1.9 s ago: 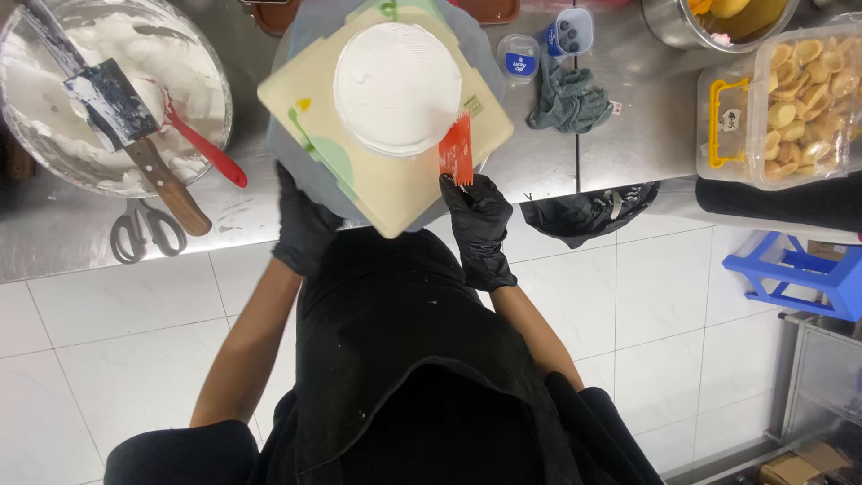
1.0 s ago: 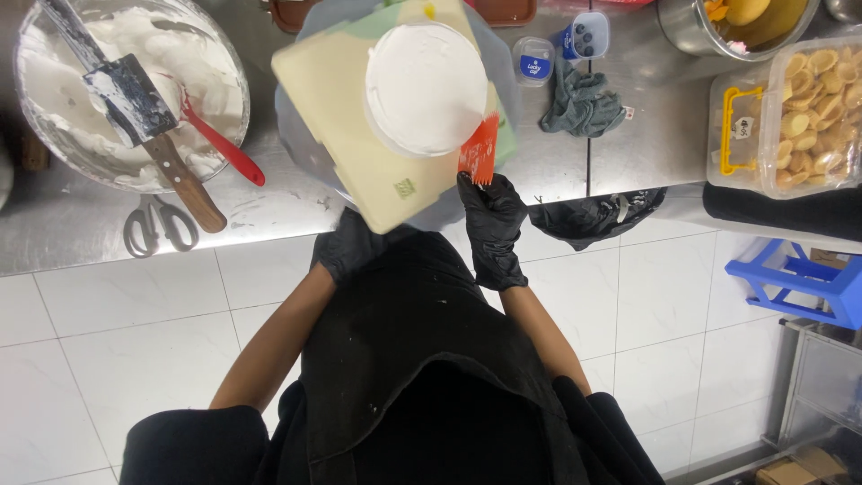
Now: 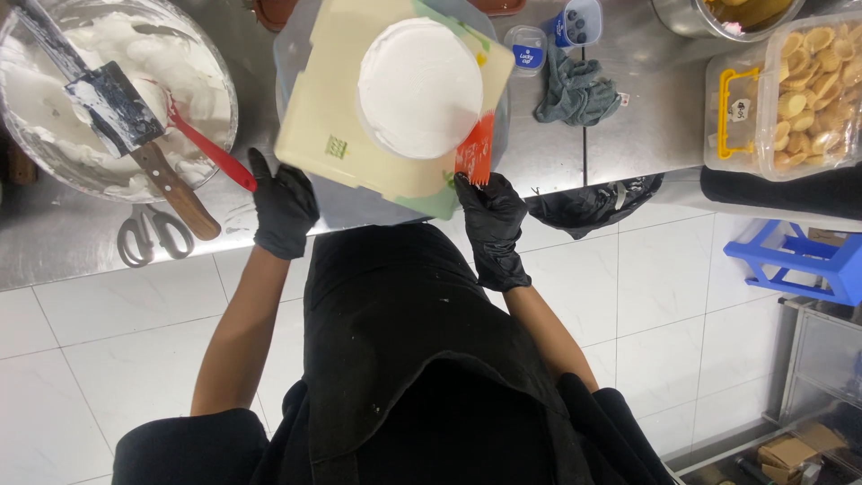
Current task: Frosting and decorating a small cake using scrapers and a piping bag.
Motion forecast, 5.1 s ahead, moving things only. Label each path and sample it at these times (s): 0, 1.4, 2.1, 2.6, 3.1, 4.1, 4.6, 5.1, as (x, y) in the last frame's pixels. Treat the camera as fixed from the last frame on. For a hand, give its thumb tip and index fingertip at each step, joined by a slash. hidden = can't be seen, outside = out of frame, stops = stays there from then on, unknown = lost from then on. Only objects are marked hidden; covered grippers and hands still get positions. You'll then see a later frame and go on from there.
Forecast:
orange serrated comb scraper: (475, 150) (474, 146) (479, 152) (474, 150) (480, 151) (481, 156) (488, 147) (581, 190)
left hand: (274, 159)/(328, 147) (367, 204)/(364, 184) (363, 196)/(351, 166) (355, 186)/(345, 156) (373, 204)/(357, 171) (356, 194)/(351, 168) (379, 210)/(380, 185) (311, 181)/(339, 164)
right hand: (460, 180)/(466, 176) (461, 180)/(468, 174) (465, 183)/(473, 179) (461, 179)/(469, 173) (465, 182)/(474, 178) (466, 185)/(474, 182) (480, 180)/(490, 174) (614, 173)/(606, 151)

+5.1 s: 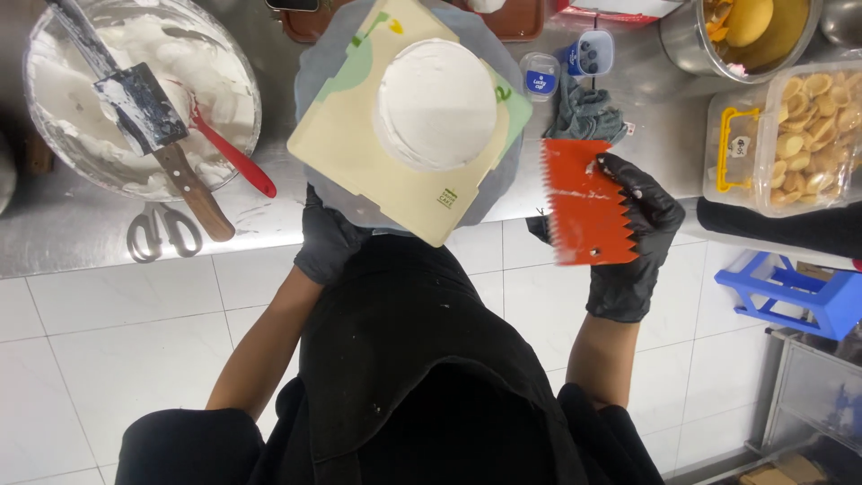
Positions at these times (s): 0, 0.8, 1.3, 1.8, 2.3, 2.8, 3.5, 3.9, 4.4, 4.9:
white frosted cake on board and turntable: (431, 109) (437, 129) (439, 131) (435, 135) (430, 136) (410, 136) (427, 134) (429, 129) (424, 130) (421, 129)
orange serrated comb scraper: (587, 202) (515, 104) (516, 106) (506, 116) (480, 129) (447, 148) (481, 82) (487, 78) (490, 82) (486, 103)
left hand: (322, 183)/(350, 168) (295, 176)/(341, 169) (307, 193)/(344, 193) (308, 182)/(346, 175) (310, 184)/(348, 174) (304, 178)/(340, 188) (274, 183)/(329, 178) (281, 185)/(336, 185) (286, 190)/(335, 192) (314, 195)/(345, 184)
right hand: (619, 187)/(613, 166) (519, 99)/(526, 86) (519, 98)/(529, 81) (508, 110)/(521, 97) (496, 123)/(507, 110) (472, 134)/(481, 117) (481, 82)/(486, 69) (486, 77)/(492, 65) (490, 70)/(495, 58) (499, 92)/(509, 78)

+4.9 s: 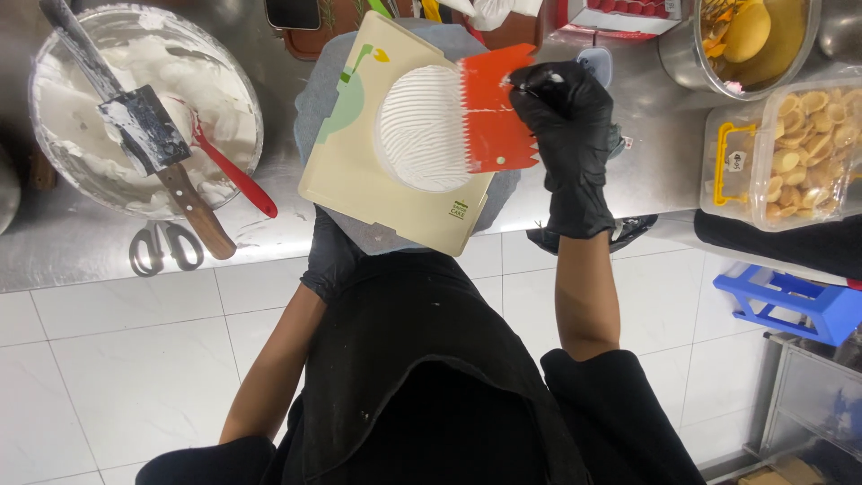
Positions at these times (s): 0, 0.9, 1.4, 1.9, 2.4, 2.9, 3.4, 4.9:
white frosted cake on board and turntable: (427, 132) (432, 133) (413, 138) (429, 137) (418, 124) (425, 119) (415, 124) (416, 115)
orange serrated comb scraper: (497, 109) (506, 98) (470, 127) (524, 164) (456, 189) (466, 171) (455, 175) (462, 168)
left hand: (319, 198)/(350, 186) (307, 189)/(347, 193) (297, 193)/(337, 205) (310, 194)/(347, 196) (308, 182)/(342, 170) (272, 170)/(314, 158) (280, 174)/(325, 155) (275, 180)/(312, 173)
right hand: (510, 98)/(521, 84) (508, 89)/(517, 78) (486, 114)/(494, 101) (542, 152)/(562, 127) (470, 180)/(491, 170) (478, 164)/(498, 160) (469, 167)/(489, 163) (475, 162)/(493, 160)

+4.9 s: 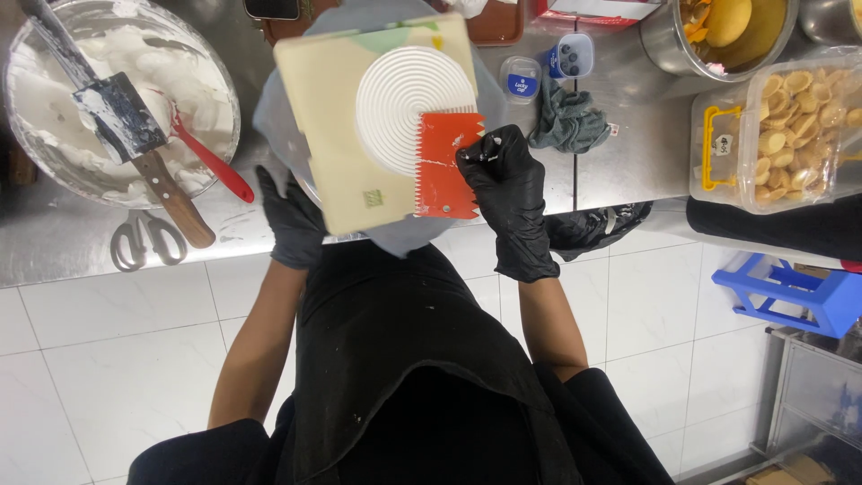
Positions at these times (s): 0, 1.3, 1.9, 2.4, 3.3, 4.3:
white frosted cake on board and turntable: (404, 113) (405, 123) (405, 116) (419, 129) (442, 143) (402, 128)
orange serrated comb scraper: (447, 164) (445, 170) (450, 167) (616, 70) (271, 29) (581, 171)
left hand: (266, 183)/(303, 174) (304, 193)/(326, 176) (281, 180)/(301, 157) (307, 195)/(322, 183) (270, 216)/(279, 195) (303, 191)/(326, 184)
right hand: (461, 158)/(478, 155) (459, 162)/(480, 152) (463, 161)/(484, 153) (651, 76)/(665, 42) (258, 1)/outside (583, 186)/(571, 185)

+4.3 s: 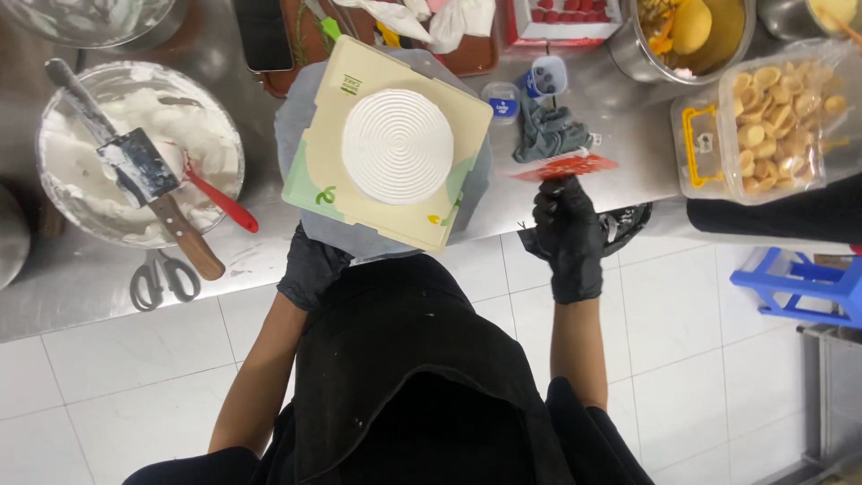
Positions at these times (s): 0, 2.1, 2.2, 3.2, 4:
white frosted cake on board and turntable: (396, 147) (394, 144) (395, 144) (399, 147) (393, 207)
orange serrated comb scraper: (566, 167) (454, 186) (453, 186) (476, 192) (248, 123)
left hand: (308, 214)/(329, 206) (311, 220)/(324, 198) (289, 208)/(313, 191) (319, 223)/(333, 201) (354, 243)/(371, 234)
right hand: (570, 181)/(559, 181) (447, 218)/(450, 214) (447, 216)/(451, 211) (478, 222)/(485, 221) (266, 113)/(273, 96)

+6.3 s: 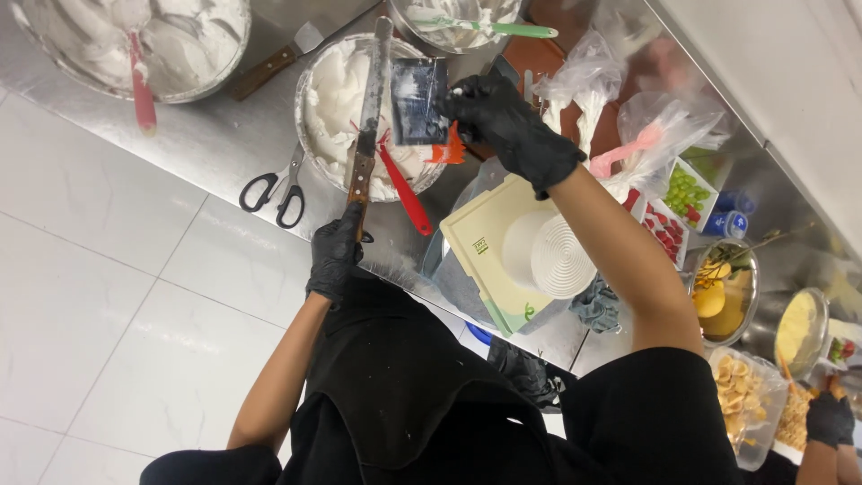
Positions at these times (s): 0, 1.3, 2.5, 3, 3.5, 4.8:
white frosted cake on board and turntable: (550, 255) (570, 229) (568, 226) (570, 229) (553, 229) (553, 232)
black flat scraper: (420, 101) (540, 266) (538, 260) (546, 263) (544, 265) (539, 270)
long metal spatula with wooden handle: (369, 125) (402, 119) stops
left hand: (350, 206)/(364, 238) (408, 196)/(438, 204) (404, 193)/(442, 203) (403, 197)/(434, 196) (417, 215)/(438, 223) (405, 227)/(426, 243)
right hand: (445, 106)/(449, 112) (554, 274)/(557, 278) (548, 269)/(559, 275) (555, 272)/(566, 280) (553, 275)/(566, 283) (533, 297)/(549, 288)

